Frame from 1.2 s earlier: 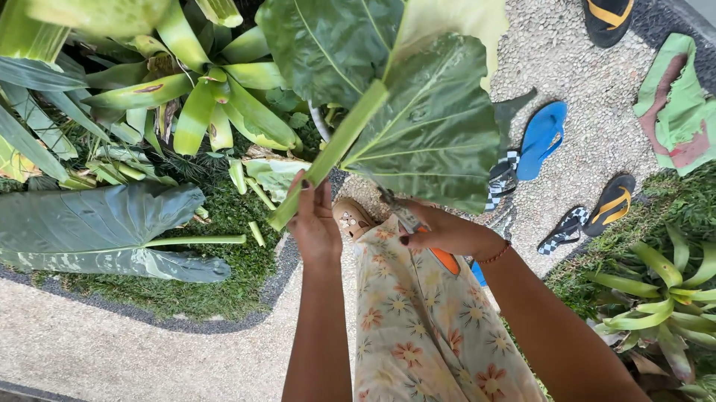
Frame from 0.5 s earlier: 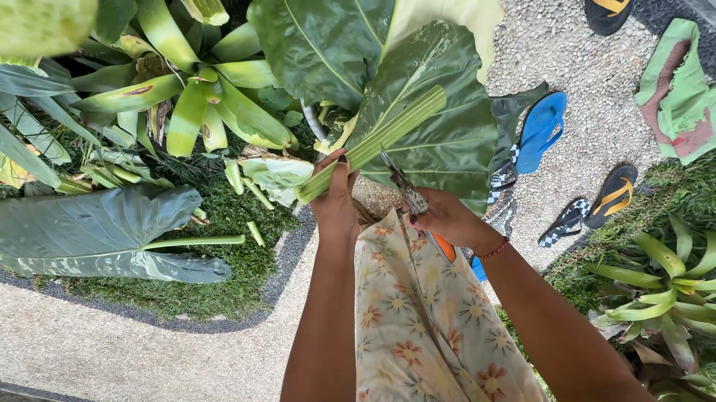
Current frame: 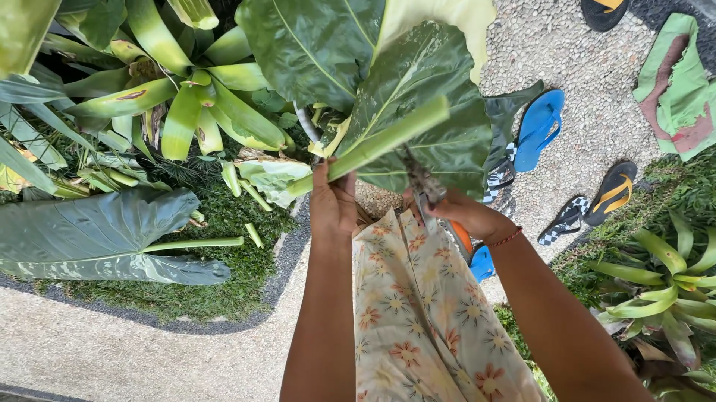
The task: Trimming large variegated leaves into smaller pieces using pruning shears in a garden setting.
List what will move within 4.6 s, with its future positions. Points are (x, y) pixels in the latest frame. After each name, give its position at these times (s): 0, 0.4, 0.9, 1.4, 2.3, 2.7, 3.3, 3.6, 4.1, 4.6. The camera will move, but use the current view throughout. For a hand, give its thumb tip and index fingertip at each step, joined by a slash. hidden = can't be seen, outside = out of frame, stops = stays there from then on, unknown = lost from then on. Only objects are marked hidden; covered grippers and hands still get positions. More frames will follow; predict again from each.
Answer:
orange-handled pruning shears: (430, 192) (414, 201) (421, 200) (421, 197) (423, 178) (441, 178) (390, 114) (381, 111) (456, 127) (410, 102)
thick green leaf stalk: (369, 147) (377, 141) (379, 138) (388, 134) (348, 134) (366, 115) (354, 104) stops
short green stalk piece: hidden hidden hidden hidden (381, 107) (335, 97) stops
large dark green leaf: (423, 103) (423, 103) (423, 103) (423, 103) (423, 103) (423, 103) (398, 131) (390, 134) (396, 121) (388, 108)
left hand: (321, 163)/(331, 163) (334, 170)/(330, 161) (354, 170)/(348, 157) (365, 170)/(366, 157) (325, 143)/(337, 138) (340, 136)/(341, 134) (373, 193)/(353, 194) (416, 192)/(425, 197) (389, 174)/(394, 174) (392, 172)/(375, 138)
right hand: (428, 211)/(407, 199) (408, 221)/(398, 191) (418, 223)/(405, 187) (418, 220)/(401, 207) (422, 192)/(397, 193) (434, 191)/(426, 185) (394, 130)/(401, 112) (385, 115)/(393, 107) (443, 134)/(459, 122) (402, 103)/(423, 110)

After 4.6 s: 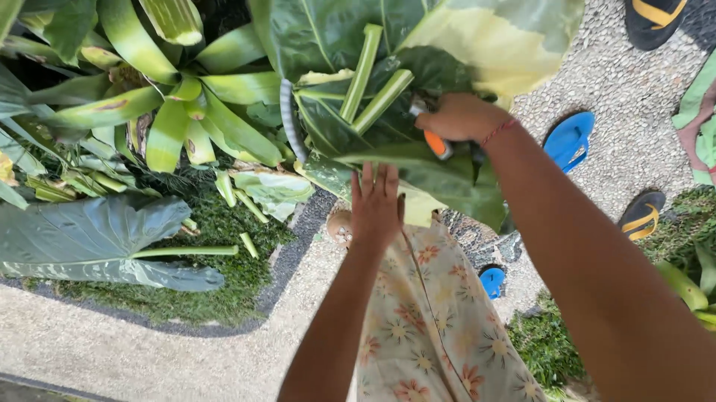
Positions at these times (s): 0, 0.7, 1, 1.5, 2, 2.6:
orange-handled pruning shears: (427, 121) (516, 129) (517, 51) (386, 118) (382, 121) (366, 210)
large dark green leaf: (408, 140) (403, 128) (408, 126) (353, 102) (339, 96) (386, 115)
large green and cream variegated leaf: (414, 28) (414, 28) (373, 9) (339, 51) (345, 38) (359, 60)
left hand: (403, 196)/(387, 159) (394, 177)/(385, 117) (405, 170)/(388, 116) (390, 217)/(374, 165) (355, 205)/(361, 194) (393, 247)/(359, 203)
right hand: (419, 122)/(441, 129) (503, 145)/(500, 115) (506, 72)/(489, 8) (389, 139)/(392, 86) (391, 147)/(397, 92) (363, 232)/(363, 187)

